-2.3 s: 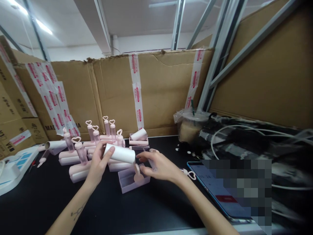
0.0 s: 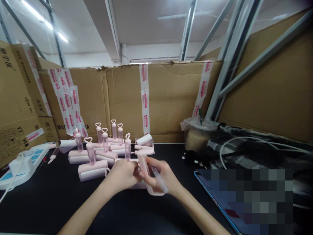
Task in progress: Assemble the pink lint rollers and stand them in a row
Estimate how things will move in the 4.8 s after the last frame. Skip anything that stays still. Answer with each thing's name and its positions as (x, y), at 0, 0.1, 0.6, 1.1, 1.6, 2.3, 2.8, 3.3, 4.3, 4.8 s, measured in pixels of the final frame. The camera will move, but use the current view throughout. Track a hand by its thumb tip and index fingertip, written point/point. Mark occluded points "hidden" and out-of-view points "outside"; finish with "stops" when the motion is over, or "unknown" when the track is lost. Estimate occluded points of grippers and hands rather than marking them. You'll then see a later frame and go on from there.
clear-handled screwdriver: (158, 178) (153, 178) (155, 181) (163, 193) (155, 197) (155, 184) (187, 167) (172, 174) (164, 168) (166, 173)
pink roller frame: (148, 172) (143, 168) (148, 170) (155, 180) (144, 184) (143, 172) (131, 169) (136, 184) (136, 182) (135, 181)
clear handle with heart loop: hidden hidden hidden hidden hidden hidden (126, 164) (131, 179) stops
left hand: (137, 173)/(137, 173) (137, 177)/(138, 178) (136, 172)/(137, 173) (138, 169)/(137, 171) (130, 181)/(128, 181) (128, 174)/(127, 175) (126, 173)/(129, 162) (130, 178)/(132, 178) (131, 182)/(133, 180) (132, 183)/(133, 180)
right hand: (141, 173)/(140, 168) (140, 177)/(140, 169) (139, 173)/(143, 174) (141, 178)/(147, 177) (138, 187)/(143, 185) (139, 181)/(142, 171) (174, 157)/(169, 168) (153, 162)/(153, 181) (152, 158)/(151, 175) (151, 160)/(149, 176)

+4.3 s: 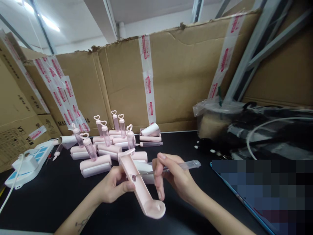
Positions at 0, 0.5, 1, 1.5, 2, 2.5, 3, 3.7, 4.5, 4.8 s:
clear-handled screwdriver: (176, 168) (179, 174) (169, 171) (183, 181) (173, 191) (171, 185) (207, 195) (190, 140) (148, 163) (161, 180)
white adhesive roll: (145, 168) (145, 168) (145, 168) (145, 168) (145, 168) (136, 176) (170, 170) (174, 131) stops
pink roller frame: (140, 184) (139, 182) (139, 184) (130, 162) (144, 187) (142, 193) (179, 191) (181, 140) (178, 139) (178, 139)
clear handle with heart loop: (133, 178) (132, 179) (132, 180) (116, 165) (136, 218) (142, 210) (176, 203) (180, 145) (177, 143) (177, 143)
translucent roller cover: (147, 179) (147, 179) (147, 179) (147, 179) (147, 179) (138, 184) (172, 181) (176, 137) (172, 134) (172, 134)
white adhesive roll: hidden hidden hidden hidden (132, 164) (132, 164) (132, 164) (132, 164) (132, 165) (129, 145)
pink roller frame: (138, 157) (138, 157) (138, 157) (138, 157) (138, 157) (138, 157) (138, 157) (138, 157) (132, 159) (129, 153)
clear handle with heart loop: (131, 140) (131, 140) (131, 140) (131, 140) (131, 140) (131, 140) (131, 140) (131, 140) (131, 140) (127, 183)
translucent roller cover: hidden hidden hidden hidden (120, 178) (120, 178) (120, 178) (120, 178) (130, 176) (122, 144)
left hand: (134, 185)/(138, 180) (136, 185)/(138, 180) (137, 187)/(140, 179) (129, 163)/(129, 156) (142, 221)/(153, 214) (134, 209)/(132, 188) (172, 206)/(168, 189) (182, 151)/(177, 140) (125, 155)/(134, 175) (130, 162)/(132, 159)
right hand: (159, 154)/(159, 176) (158, 157)/(157, 177) (155, 156)/(155, 177) (165, 171)/(158, 161) (160, 194)/(161, 187) (154, 197)/(154, 181) (192, 207)/(180, 174) (187, 145)/(179, 134) (138, 165)/(134, 152) (148, 165)/(139, 163)

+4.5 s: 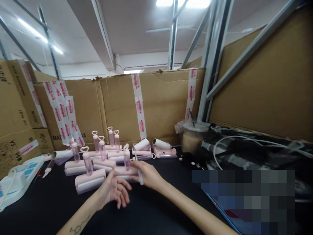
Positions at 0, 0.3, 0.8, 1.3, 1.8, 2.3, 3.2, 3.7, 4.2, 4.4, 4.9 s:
clear-handled screwdriver: (140, 174) (150, 186) (159, 153) (155, 163) (142, 180) (155, 178) (144, 214) (147, 180) (155, 176) (178, 152) (157, 160)
white adhesive roll: (125, 178) (124, 157) (136, 176) (123, 160) (122, 205) (120, 199) (117, 195) (116, 193) (125, 193) (107, 174) (119, 176)
pink roller frame: (126, 171) (124, 165) (129, 181) (123, 169) (129, 208) (127, 201) (122, 195) (123, 194) (139, 189) (158, 167) (157, 183)
clear handle with heart loop: (127, 158) (122, 193) (103, 200) (125, 199) (145, 220) (150, 212) (140, 211) (147, 210) (154, 194) (181, 178) (174, 186)
translucent roller cover: (126, 180) (122, 153) (152, 169) (130, 178) stops
round pink end cap: hidden hidden hidden hidden hidden hidden hidden hidden (119, 176) (103, 161) (122, 173)
left hand: (121, 167)/(128, 185) (125, 172)/(126, 171) (125, 182)/(126, 181) (124, 175)/(130, 175) (127, 179)/(133, 175) (130, 185)/(129, 177) (124, 174)/(123, 175) (123, 174)/(122, 172) (117, 168)/(119, 168) (103, 159)/(107, 159) (125, 178)/(122, 166)
right hand: (131, 177)/(128, 164) (139, 174)/(132, 172) (147, 156)/(143, 150) (143, 174)/(137, 161) (131, 179)/(128, 176) (145, 168)/(145, 182) (129, 195)/(134, 204) (133, 187)/(142, 177) (142, 176)/(149, 174) (159, 151)/(167, 153) (152, 165)/(153, 162)

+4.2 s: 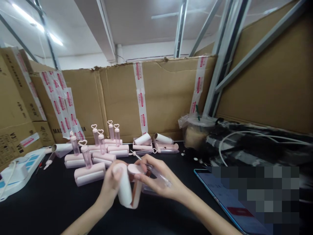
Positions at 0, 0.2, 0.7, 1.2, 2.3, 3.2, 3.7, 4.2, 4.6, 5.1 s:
clear-handled screwdriver: (156, 172) (182, 147) (158, 155) (142, 173) (139, 171) (142, 166) (144, 165) (148, 162) (165, 173) (164, 165)
white adhesive roll: (124, 187) (107, 168) (118, 170) (119, 175) (115, 176) (114, 163) (118, 164) (116, 164) (137, 178) (145, 166)
pink roller frame: (136, 188) (159, 163) (157, 179) (150, 191) (150, 191) (150, 191) (150, 191) (150, 191) (155, 184) (152, 169)
clear handle with heart loop: (155, 192) (185, 175) (175, 181) (173, 180) (173, 180) (173, 180) (173, 180) (173, 180) (174, 183) (165, 175)
translucent roller cover: (144, 172) (144, 172) (144, 172) (144, 172) (144, 172) (144, 172) (144, 172) (144, 172) (140, 187) (147, 174)
round pink end cap: (118, 170) (101, 155) (121, 167) (122, 173) (128, 175) (127, 181) (127, 181) (127, 181) hidden hidden
left hand: (116, 163)/(119, 162) (101, 153)/(106, 153) (125, 172)/(121, 160) (125, 178)/(123, 167) (125, 175)/(128, 168) (104, 151)/(110, 148) (108, 156)/(114, 149) (116, 160)/(112, 147) (145, 193)/(145, 167) (145, 177)/(142, 159)
right hand: (142, 171)/(150, 169) (162, 146)/(170, 148) (153, 160)/(154, 157) (137, 186)/(136, 172) (132, 182)/(131, 168) (132, 170)/(135, 160) (133, 170)/(138, 161) (141, 162)/(140, 159) (165, 183)/(157, 169) unknown

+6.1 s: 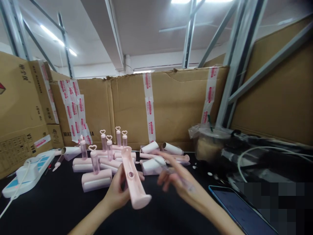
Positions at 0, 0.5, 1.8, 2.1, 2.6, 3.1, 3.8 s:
clear-handled screwdriver: (183, 183) (181, 177) (167, 180) (166, 181) (164, 181) (174, 173) (161, 192)
pink roller frame: (133, 179) (147, 191) (146, 195) (145, 194) (144, 193) (145, 189) (150, 188)
clear handle with heart loop: (125, 181) (134, 189) (134, 190) (133, 190) (132, 189) (127, 178) (131, 198)
left hand: (139, 182)/(136, 168) (144, 195)/(143, 193) (145, 196)/(143, 195) (144, 194)/(142, 195) (144, 195)/(140, 195) (136, 176)/(133, 177) (132, 201)/(135, 196)
right hand: (169, 172)/(155, 161) (170, 162)/(170, 179) (162, 164)/(162, 179) (161, 165)/(161, 180) (160, 166)/(160, 179) (164, 160)/(161, 170) (166, 198)/(158, 192)

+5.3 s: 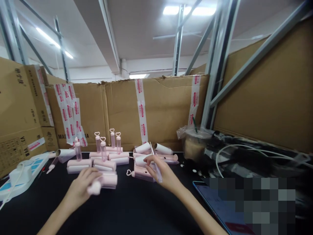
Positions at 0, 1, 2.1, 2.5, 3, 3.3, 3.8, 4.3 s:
clear-handled screwdriver: (156, 166) (147, 172) (153, 171) (153, 174) (160, 192) (159, 193) (125, 196) (129, 208)
pink roller frame: (144, 172) (133, 166) stops
pink lint roller with heart handle: (102, 180) (128, 197) (131, 179) (120, 203) (118, 199) (116, 198) (114, 192) (115, 191)
translucent roller cover: (105, 186) (139, 192) (128, 191) (131, 186) stops
left hand: (97, 180)/(101, 174) (126, 205)/(131, 188) (109, 190)/(130, 176) (127, 192)/(131, 178) (125, 185)/(127, 175) (124, 185)/(127, 174) (119, 173)/(119, 176) (118, 176)/(118, 175)
right hand: (146, 165)/(146, 166) (138, 178)/(134, 166) (140, 168)/(137, 165) (147, 175)/(139, 166) (145, 180)/(149, 199) (142, 182)/(145, 200) (122, 199)/(125, 207) (124, 197)/(124, 207)

